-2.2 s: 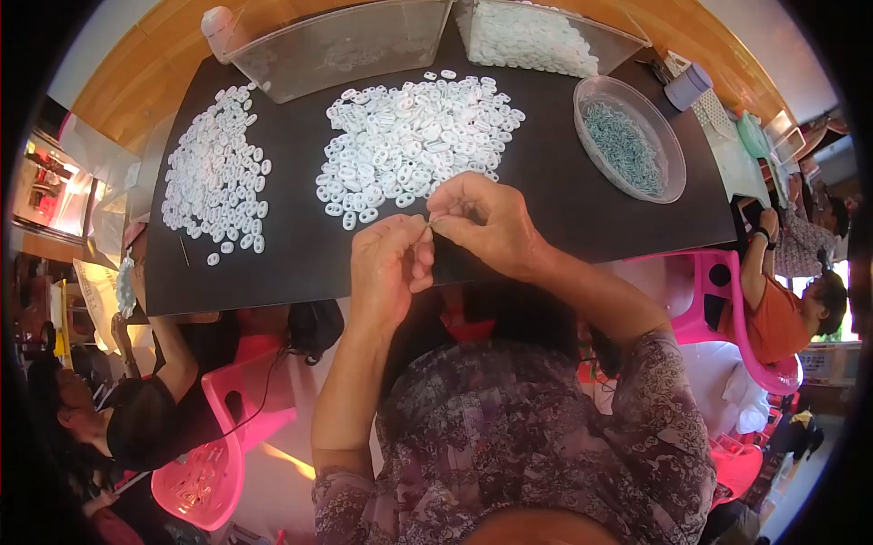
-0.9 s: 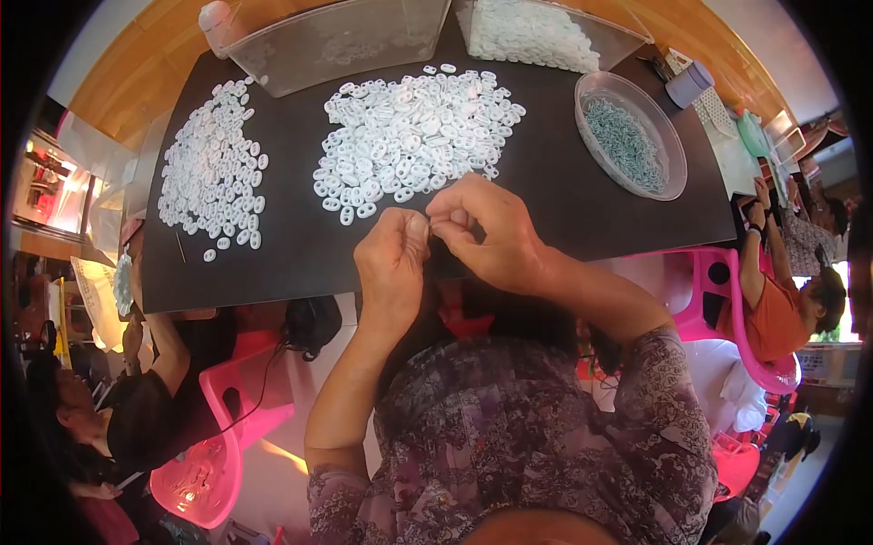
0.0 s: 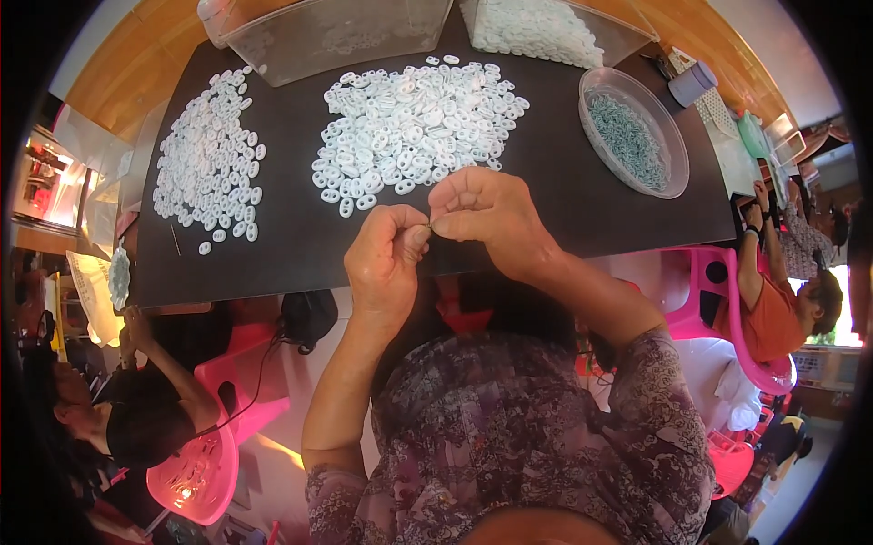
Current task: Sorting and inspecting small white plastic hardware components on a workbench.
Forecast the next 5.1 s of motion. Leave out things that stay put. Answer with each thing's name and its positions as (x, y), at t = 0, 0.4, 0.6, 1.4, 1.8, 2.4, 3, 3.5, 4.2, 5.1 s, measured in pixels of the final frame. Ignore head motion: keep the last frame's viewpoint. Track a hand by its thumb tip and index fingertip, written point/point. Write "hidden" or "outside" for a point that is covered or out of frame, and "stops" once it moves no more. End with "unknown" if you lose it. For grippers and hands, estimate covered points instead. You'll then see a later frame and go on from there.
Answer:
small metal spring clip: (430, 225) (431, 228) (429, 227) (426, 229) (424, 227) (425, 235) (414, 227) (430, 222) (453, 215) (471, 203)
left hand: (426, 225)/(419, 221) (426, 229)/(419, 228) (424, 226)/(416, 231) (425, 231)/(421, 231) (418, 236)/(409, 231) (416, 232)/(419, 241) (407, 227)/(408, 232) (421, 224)/(423, 232) (400, 206)/(402, 193) (428, 194)/(428, 190)
right hand: (442, 219)/(437, 200) (447, 226)/(439, 211) (444, 224)/(438, 204) (436, 231)/(433, 210) (439, 225)/(435, 205) (439, 232)/(437, 219) (446, 191)/(441, 186) (436, 231)/(438, 224) (465, 219)/(469, 214) (481, 210)/(484, 206)

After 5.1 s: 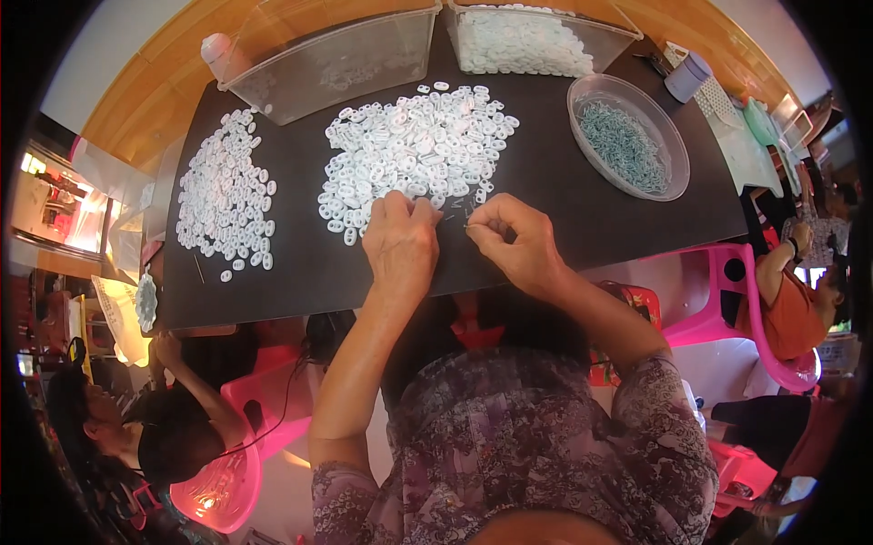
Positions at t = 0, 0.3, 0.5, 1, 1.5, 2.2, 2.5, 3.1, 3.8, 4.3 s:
small metal spring clip: (465, 225) (466, 223) (462, 220) (440, 235) (424, 260) (423, 262) (423, 263) (413, 262) (402, 261) (393, 261)
white oval plastic piece: hidden hidden hidden (413, 242) (415, 262) (413, 264) (414, 265) (411, 264) (395, 262) (386, 262)
left hand: (427, 218)/(426, 215) (423, 226)/(422, 219) (421, 227)/(423, 212) (415, 244)/(409, 240) (414, 260)/(417, 260) (413, 263)/(417, 265) (416, 263)/(419, 265) (415, 263)/(418, 265) (394, 259)/(401, 262) (383, 260)/(388, 261)
right hand: (475, 230)/(478, 226) (475, 228)/(478, 224) (471, 223)/(475, 218) (447, 238)/(446, 226) (432, 260)/(428, 242) unknown

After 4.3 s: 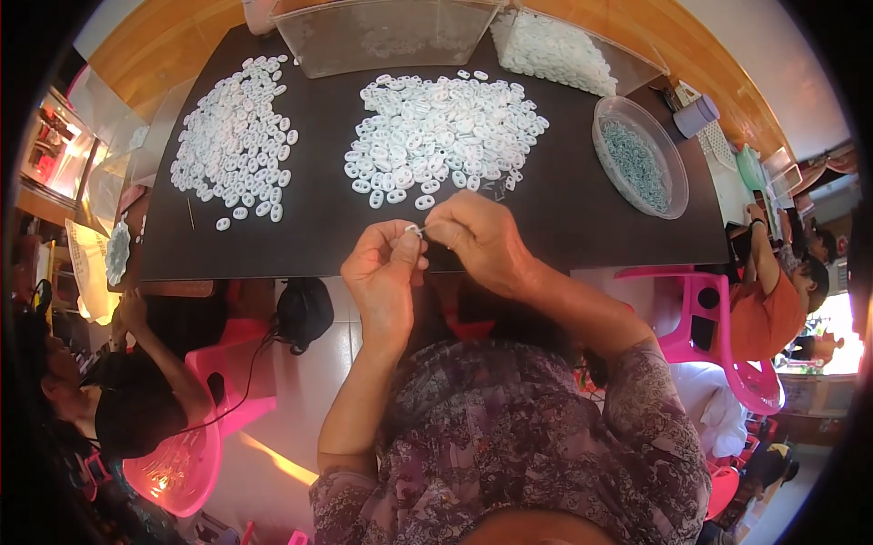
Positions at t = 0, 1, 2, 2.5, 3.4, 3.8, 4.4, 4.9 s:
small metal spring clip: (421, 230) (422, 229) (458, 231) (462, 231) (457, 236) hidden hidden hidden
white oval plastic piece: (413, 230) (414, 228) (448, 233) (451, 234) (449, 239) (449, 239) (450, 239) (458, 245)
white oval plastic piece: (424, 202) (432, 227) (469, 232) (473, 226) (464, 230) (462, 231) (457, 235) (454, 236)
left hand: (411, 228)/(415, 230) (411, 229)/(415, 227) (447, 231)/(448, 228) (449, 230)/(449, 226) (451, 238)/(450, 233) unknown
right hand: (438, 228)/(438, 224) (445, 231)/(446, 222) (473, 239)/(464, 224) (480, 226)/(472, 216) (473, 228)/(464, 220) (472, 227)/(464, 220) (465, 230)/(460, 224) (468, 233)/(463, 229)

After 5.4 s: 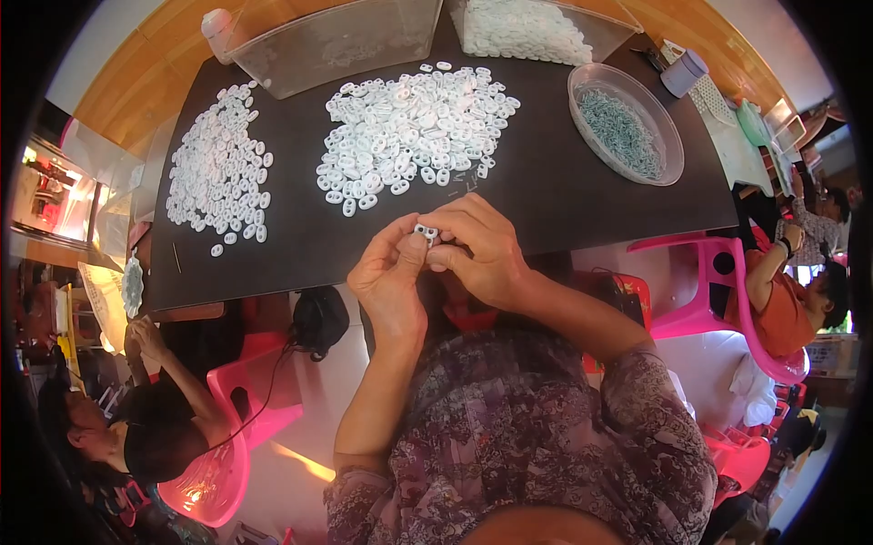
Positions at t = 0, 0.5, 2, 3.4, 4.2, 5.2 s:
white oval plastic piece: (428, 238) (428, 240) (419, 252) (419, 251) (410, 245) (466, 172)
white oval plastic piece: (426, 232) (427, 232) (416, 247) (418, 247) (413, 241) (467, 169)
left hand: (413, 231)/(411, 217) (417, 239)/(416, 222) (402, 251)/(406, 237) (401, 250)/(408, 243) (404, 252)/(398, 226) (434, 298)/(429, 270)
right hand: (436, 250)/(430, 226) (437, 250)/(435, 225) (425, 258)/(421, 236) (423, 252)/(423, 238) (416, 255)/(418, 227) (482, 175)/(480, 167)

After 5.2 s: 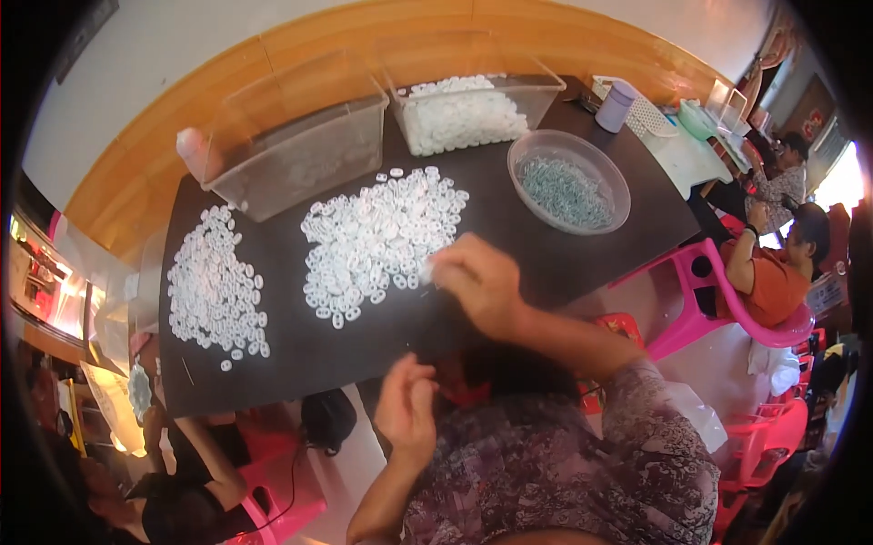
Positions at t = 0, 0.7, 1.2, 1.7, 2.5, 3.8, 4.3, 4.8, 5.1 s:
small metal spring clip: hidden hidden hidden hidden hidden hidden (470, 270) (421, 298) (417, 305)
white oval plastic piece: hidden hidden hidden hidden hidden hidden (436, 279) (417, 298) (412, 303)
left hand: (423, 381)/(414, 358) (462, 465)/(488, 451) (466, 463)/(499, 446) (469, 460)/(492, 443) (433, 294)/(440, 280) (465, 268)/(466, 267) (434, 278)/(433, 267) (412, 295)/(412, 288) (410, 303)/(409, 293)
right hand: (440, 271)/(437, 264) (467, 80)/(469, 72) (442, 289)/(438, 284) (430, 292)/(434, 291) (491, 249)/(490, 245) (496, 266)/(498, 261) (478, 274)/(476, 267) (435, 299)/(429, 294) (430, 305)/(426, 300)

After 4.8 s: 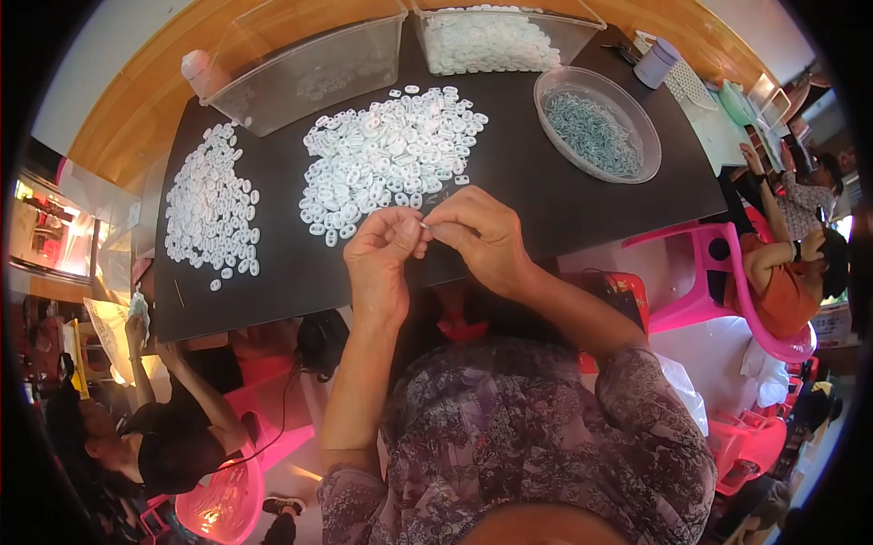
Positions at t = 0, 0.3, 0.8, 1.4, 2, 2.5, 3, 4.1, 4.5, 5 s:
small metal spring clip: (424, 225) (420, 232) (419, 235) (418, 243) (417, 248) (416, 248) (430, 248) (414, 261) (407, 263) (406, 263)
white oval plastic piece: (420, 225) (415, 230) (410, 238) (410, 246) (411, 250) (407, 249) (423, 250) (405, 265) (397, 266) (397, 266)
left hand: (416, 221)/(416, 214) (413, 230)/(413, 218) (407, 235)/(410, 237) (409, 244)/(412, 244) (411, 247)/(411, 247) (407, 248)/(411, 247) (427, 249)/(429, 249) (401, 263)/(406, 260) (393, 265)/(398, 262) (391, 265)/(397, 261)
right hand: (440, 228)/(433, 222) (434, 234)/(430, 227) (430, 239)/(426, 226) (426, 244)/(422, 227) (423, 249)/(419, 238) (427, 251)/(422, 242) (441, 249)/(440, 247) (432, 203)/(424, 201) (428, 219)/(422, 213) (418, 223)/(420, 219)

